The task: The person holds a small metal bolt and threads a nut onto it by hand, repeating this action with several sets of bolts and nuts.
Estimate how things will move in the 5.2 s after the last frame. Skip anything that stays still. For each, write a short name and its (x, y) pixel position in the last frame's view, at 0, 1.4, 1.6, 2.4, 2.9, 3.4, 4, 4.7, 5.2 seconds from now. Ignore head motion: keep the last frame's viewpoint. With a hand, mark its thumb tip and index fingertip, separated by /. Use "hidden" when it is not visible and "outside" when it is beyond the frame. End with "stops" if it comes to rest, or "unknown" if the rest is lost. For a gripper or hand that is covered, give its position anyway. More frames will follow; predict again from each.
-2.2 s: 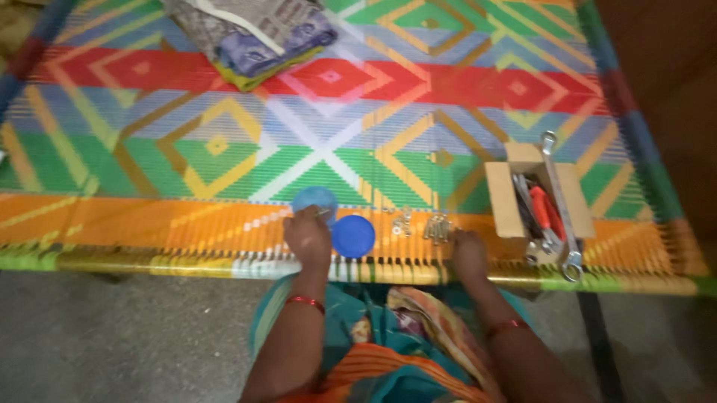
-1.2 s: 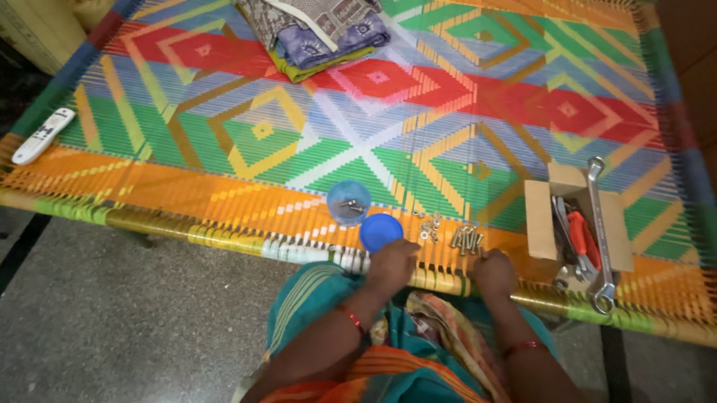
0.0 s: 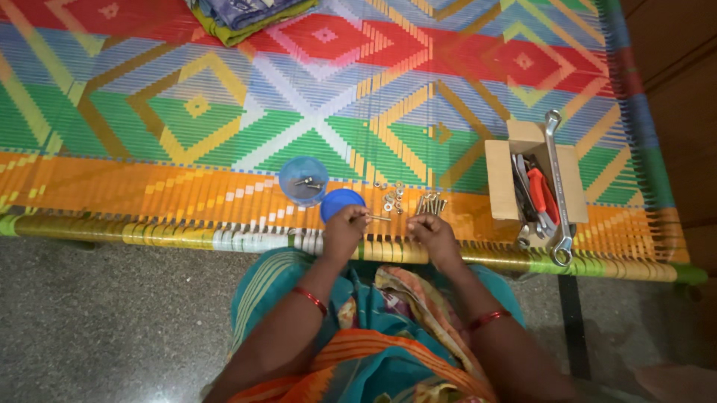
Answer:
long metal bolt: (378, 218) (383, 221) (384, 220) (397, 230) (396, 232) (400, 246) hidden hidden hidden
left hand: (368, 216)/(367, 210) (374, 227)/(377, 223) (374, 227)/(380, 226) (385, 234)/(390, 233) (381, 237)/(384, 234) (390, 246)/(396, 244) (396, 265)/(393, 259) (386, 261)/(386, 246) (381, 267)/(388, 251)
right hand: (410, 225)/(409, 223) (421, 251)/(422, 249) (396, 284)/(398, 273) (422, 243)/(423, 246) (395, 282)/(408, 266) (427, 253)/(419, 255) (405, 250)/(405, 255) (401, 249)/(400, 250) (395, 251)/(394, 254)

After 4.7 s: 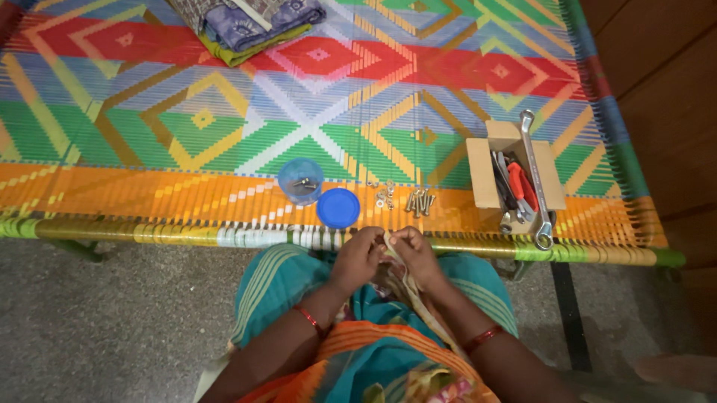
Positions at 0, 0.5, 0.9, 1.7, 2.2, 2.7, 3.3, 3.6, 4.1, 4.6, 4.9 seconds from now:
left hand: (379, 246)/(379, 232) (375, 252)/(380, 237) (372, 233)/(369, 254) (374, 238)/(370, 235) (361, 225)/(362, 239) (372, 236)/(374, 228) (375, 237)/(372, 227) (372, 237)/(375, 227) (369, 230)/(362, 240) (370, 233)/(376, 224) (373, 232)/(371, 234)
right hand: (393, 239)/(392, 240) (387, 240)/(387, 244) (383, 248)/(385, 244) (381, 236)/(381, 236) (379, 240)/(379, 235) (387, 231)/(380, 243) (386, 232)/(382, 241) (384, 235)/(379, 244) (376, 249)/(376, 249) (385, 240)/(382, 247) (380, 245)/(379, 252)

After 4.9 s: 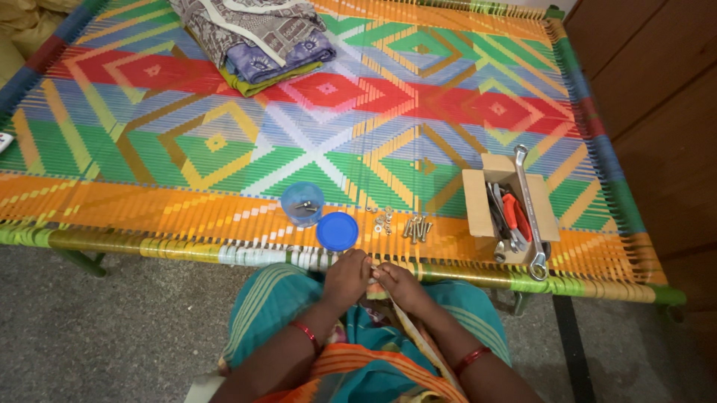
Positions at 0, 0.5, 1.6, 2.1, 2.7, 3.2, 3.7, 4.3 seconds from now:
long metal bolt: (371, 263) (370, 266) (376, 261) (368, 263) (361, 222) (369, 225) (371, 232) (377, 238)
left hand: (369, 259)/(366, 261) (361, 255)/(358, 255) (366, 261)/(369, 250) (356, 250)/(354, 253) (349, 226)/(355, 233) (357, 229)/(360, 233) (359, 233)/(360, 232) (368, 236)/(369, 236)
right hand: (375, 273)/(374, 280) (375, 276)/(377, 278) (381, 270)/(381, 272) (377, 276)/(380, 277) (400, 246)/(400, 243) (381, 236)/(383, 235) (389, 229)/(392, 229) (387, 236)/(392, 235)

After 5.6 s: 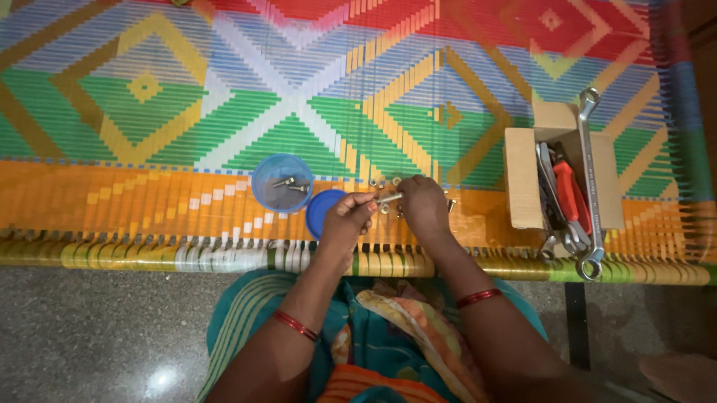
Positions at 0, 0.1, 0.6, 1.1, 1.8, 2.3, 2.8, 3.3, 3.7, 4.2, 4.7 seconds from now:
small metal washer: hidden hidden (410, 192) (408, 191) (385, 201) (377, 191) (378, 193) hidden hidden hidden hidden
right hand: (403, 195)/(400, 189) (401, 203)/(401, 198) (407, 190)/(405, 185) (413, 190)/(408, 182) (389, 205)/(386, 196) (398, 197)/(393, 188) (395, 196)/(394, 190) (401, 194)/(397, 186) (410, 185)/(405, 175) (412, 183)/(411, 180) (412, 192)/(404, 186)

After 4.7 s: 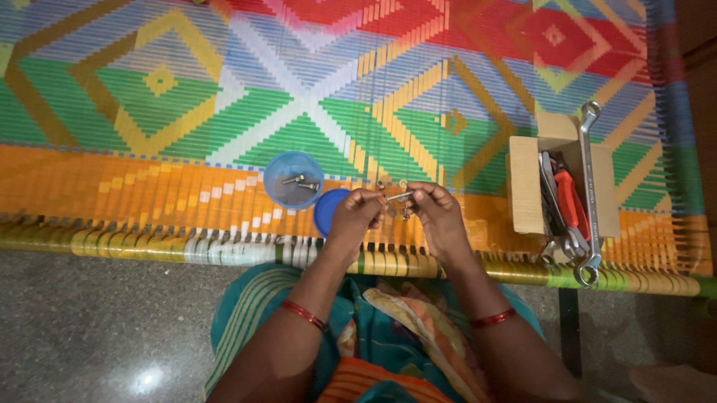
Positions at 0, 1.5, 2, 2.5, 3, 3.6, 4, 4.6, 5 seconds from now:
long metal bolt: (399, 196) (396, 194) (398, 198) (401, 202) (398, 204) (400, 209) (399, 214) (401, 231) (399, 232)
small metal hex nut: hidden hidden (428, 202) (417, 202) (412, 203) (414, 210) (413, 214) (414, 236) (413, 236)
left hand: (381, 201)/(383, 199) (378, 192)/(382, 194) (376, 195)/(378, 194) (380, 199)/(383, 197) (378, 202)/(380, 200) (381, 205)/(384, 204) (383, 209)/(383, 212) (387, 221)/(387, 224) (386, 224)/(387, 227)
right hand: (418, 193)/(411, 187) (403, 222)/(406, 217) (432, 204)/(432, 192) (418, 206)/(416, 195) (414, 205)/(411, 197) (416, 200)/(414, 205) (411, 219)/(418, 210) (413, 245)/(419, 234) (420, 236)/(414, 245)

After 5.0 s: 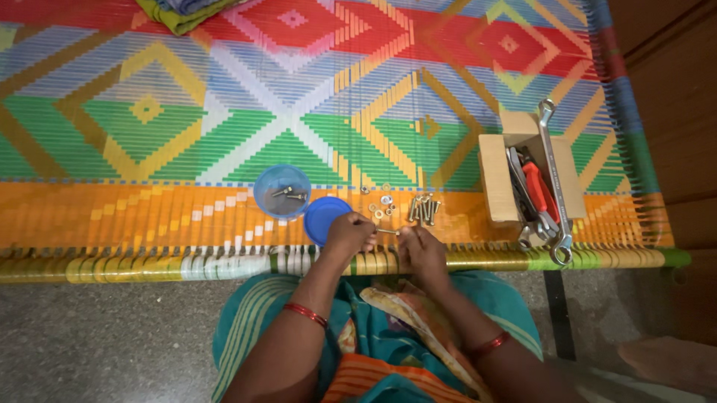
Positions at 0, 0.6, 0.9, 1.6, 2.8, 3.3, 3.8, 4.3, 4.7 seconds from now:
small metal hex nut: (398, 233) (398, 231) (395, 231) (399, 234) (397, 224) (396, 226) (394, 224) (394, 226) (381, 226)
left hand: (372, 225)/(373, 228) (372, 224)/(373, 226) (371, 222)/(372, 225) (376, 222)/(377, 225) (372, 216)/(374, 224) (371, 214)/(374, 222) (372, 215)/(374, 221) (377, 217)/(379, 219) (374, 216)/(376, 211)
right hand: (405, 232)/(400, 241) (394, 244)/(402, 224) (395, 238)/(398, 234) (403, 227)/(400, 245) (414, 240)/(399, 229) (414, 238)/(401, 224) (399, 234)/(400, 215) (400, 228)/(399, 230) (398, 229)/(394, 224)

